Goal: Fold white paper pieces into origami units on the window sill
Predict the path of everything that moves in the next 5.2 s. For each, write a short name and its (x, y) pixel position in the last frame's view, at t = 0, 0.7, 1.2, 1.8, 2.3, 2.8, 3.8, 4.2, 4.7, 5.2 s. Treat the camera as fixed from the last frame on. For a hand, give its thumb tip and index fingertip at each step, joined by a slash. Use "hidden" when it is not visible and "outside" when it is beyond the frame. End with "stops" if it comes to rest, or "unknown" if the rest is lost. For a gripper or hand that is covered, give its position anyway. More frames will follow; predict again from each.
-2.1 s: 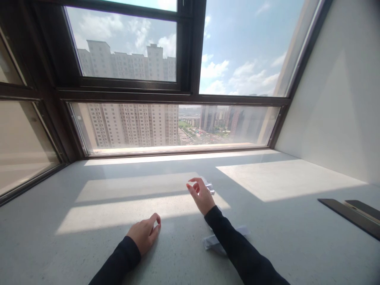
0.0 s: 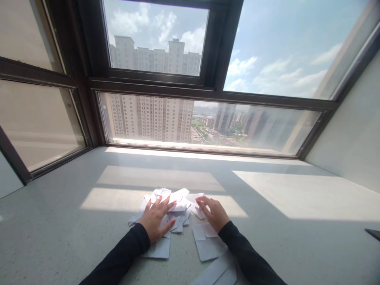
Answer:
pile of folded white paper pieces: (177, 215) (172, 220) (174, 219) (173, 220) (174, 214) (176, 219) (178, 219) (178, 213) (177, 216) (182, 223)
left hand: (171, 222)/(175, 202) (156, 202)/(167, 191) (168, 222)/(175, 205) (159, 201)/(159, 191) (165, 208)/(159, 193) (165, 208)/(169, 195) (173, 223)/(169, 198) (168, 211)/(164, 198) (171, 215)/(167, 200) (182, 242)/(180, 205)
right hand: (198, 202)/(195, 202) (181, 243)/(177, 212) (205, 250)/(196, 215) (190, 258)/(186, 207) (188, 214)/(190, 204) (178, 251)/(176, 209) (182, 237)/(183, 206) (193, 208)/(197, 192) (183, 223)/(183, 202) (193, 211)/(193, 195)

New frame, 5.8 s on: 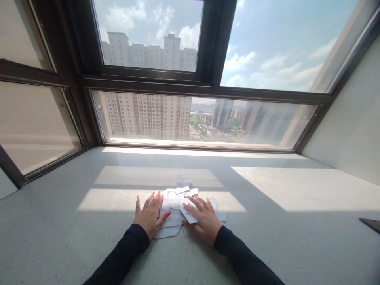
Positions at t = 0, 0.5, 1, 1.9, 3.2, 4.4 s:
pile of folded white paper pieces: (178, 209) (181, 211) (177, 216) (177, 217) (187, 222) (177, 215)
left hand: (170, 213)/(165, 198) (164, 207)/(165, 193) (170, 224)/(171, 202) (172, 232)/(169, 196) (174, 231)/(171, 201) (179, 231)/(174, 201)
right hand: (186, 228)/(182, 207) (207, 195)/(211, 188) (178, 236)/(180, 203) (183, 197)/(180, 192) (205, 218)/(206, 191) (185, 224)/(182, 202)

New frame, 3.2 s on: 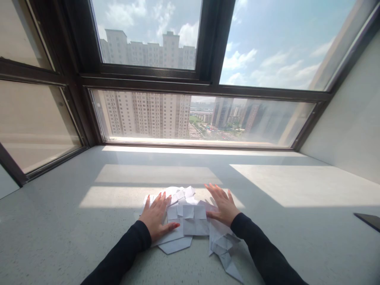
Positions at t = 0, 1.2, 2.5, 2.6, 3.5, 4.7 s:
pile of folded white paper pieces: (187, 218) (177, 211) (178, 214) (175, 212) (123, 205) (123, 205)
triangular folded white paper: hidden hidden hidden hidden (196, 216) (191, 210)
left hand: (174, 226)/(171, 197) (179, 226)/(174, 198) (214, 231)/(207, 204) (206, 223)/(200, 201) (185, 216)/(186, 197) (169, 205)/(166, 191)
right hand: (205, 214)/(205, 188) (185, 219)/(182, 198) (215, 193)/(209, 185) (213, 194)/(209, 186) (204, 198)/(204, 194) (200, 205)/(196, 189)

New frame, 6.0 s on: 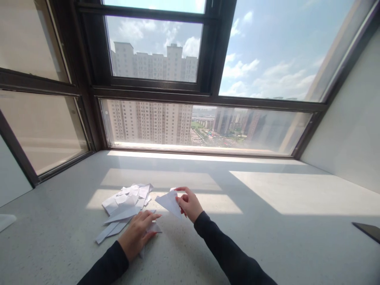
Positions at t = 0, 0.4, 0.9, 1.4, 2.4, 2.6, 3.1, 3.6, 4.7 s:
pile of folded white paper pieces: (126, 209) (126, 209) (130, 209) (128, 212) (128, 212) (128, 212) (128, 212) (128, 212) (136, 208)
triangular folded white paper: (170, 203) (128, 197) (128, 197) (128, 197) (128, 197) (128, 197) (128, 197) (128, 197) (135, 196)
left hand: (152, 231)/(161, 219) (139, 224)/(142, 216) (150, 207)/(145, 193) (181, 216)/(173, 225) (189, 238)/(183, 247) (182, 226)/(175, 237) (179, 223)/(172, 234) (179, 224)/(173, 233) (143, 203)/(142, 197)
right hand: (175, 196)/(175, 192) (169, 204)/(169, 200) (190, 201)/(188, 203) (187, 207)/(191, 214) (184, 219)/(186, 224) stops

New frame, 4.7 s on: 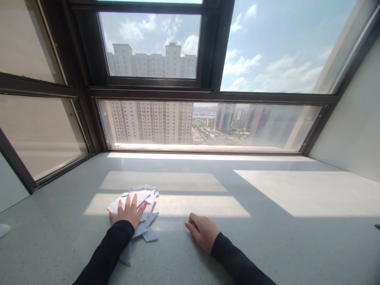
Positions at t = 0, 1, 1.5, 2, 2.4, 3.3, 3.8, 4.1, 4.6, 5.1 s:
pile of folded white paper pieces: (135, 214) (175, 238) (171, 243) stops
triangular folded white paper: (134, 199) (187, 205) (201, 187) (200, 190) (176, 217) (178, 213) (176, 215) (174, 221) (147, 192) (151, 194)
triangular folded white paper: hidden hidden (169, 221) (163, 204) (172, 214) (174, 212) (173, 214) (171, 220) (144, 192) (147, 194)
left hand: (144, 207)/(143, 200) (180, 223)/(177, 199) (175, 230)/(169, 218) (161, 198)/(163, 200) (170, 201)/(177, 201) (176, 211)/(180, 204) (182, 222)/(188, 219) (185, 232)/(191, 233) (157, 193)/(159, 201) (160, 196)/(160, 205)
right hand: (188, 224)/(190, 228) (199, 204)/(195, 200) (206, 199)/(206, 188) (207, 206)/(207, 192) (187, 223)/(180, 209) (187, 218)/(190, 198) (186, 220)/(186, 224) (184, 224)/(185, 227) (179, 231)/(179, 215) (187, 231)/(181, 211)

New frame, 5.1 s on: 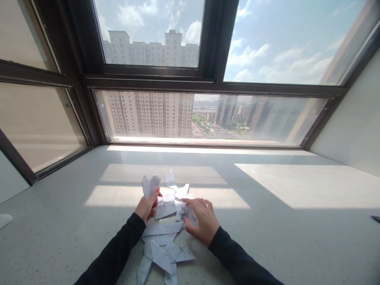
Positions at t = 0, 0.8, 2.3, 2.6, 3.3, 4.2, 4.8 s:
triangular folded white paper: (151, 186) (153, 185) (171, 199) (173, 203) (177, 215) (176, 206) (175, 215)
triangular folded white paper: (148, 186) (149, 185) (167, 198) (169, 201) (173, 210) (172, 204) (171, 211)
triangular folded white paper: hidden (186, 198) (190, 218) (187, 197) (184, 212) (182, 205) (181, 212)
left hand: (161, 188)/(161, 197) (163, 187)/(163, 198) (179, 208)/(178, 217) unknown
right hand: (188, 222)/(182, 202) (192, 204)/(190, 205) (195, 204)/(194, 205) (193, 200)/(196, 193) (185, 214)/(186, 217) (188, 207)/(193, 191) (183, 210)/(191, 216)

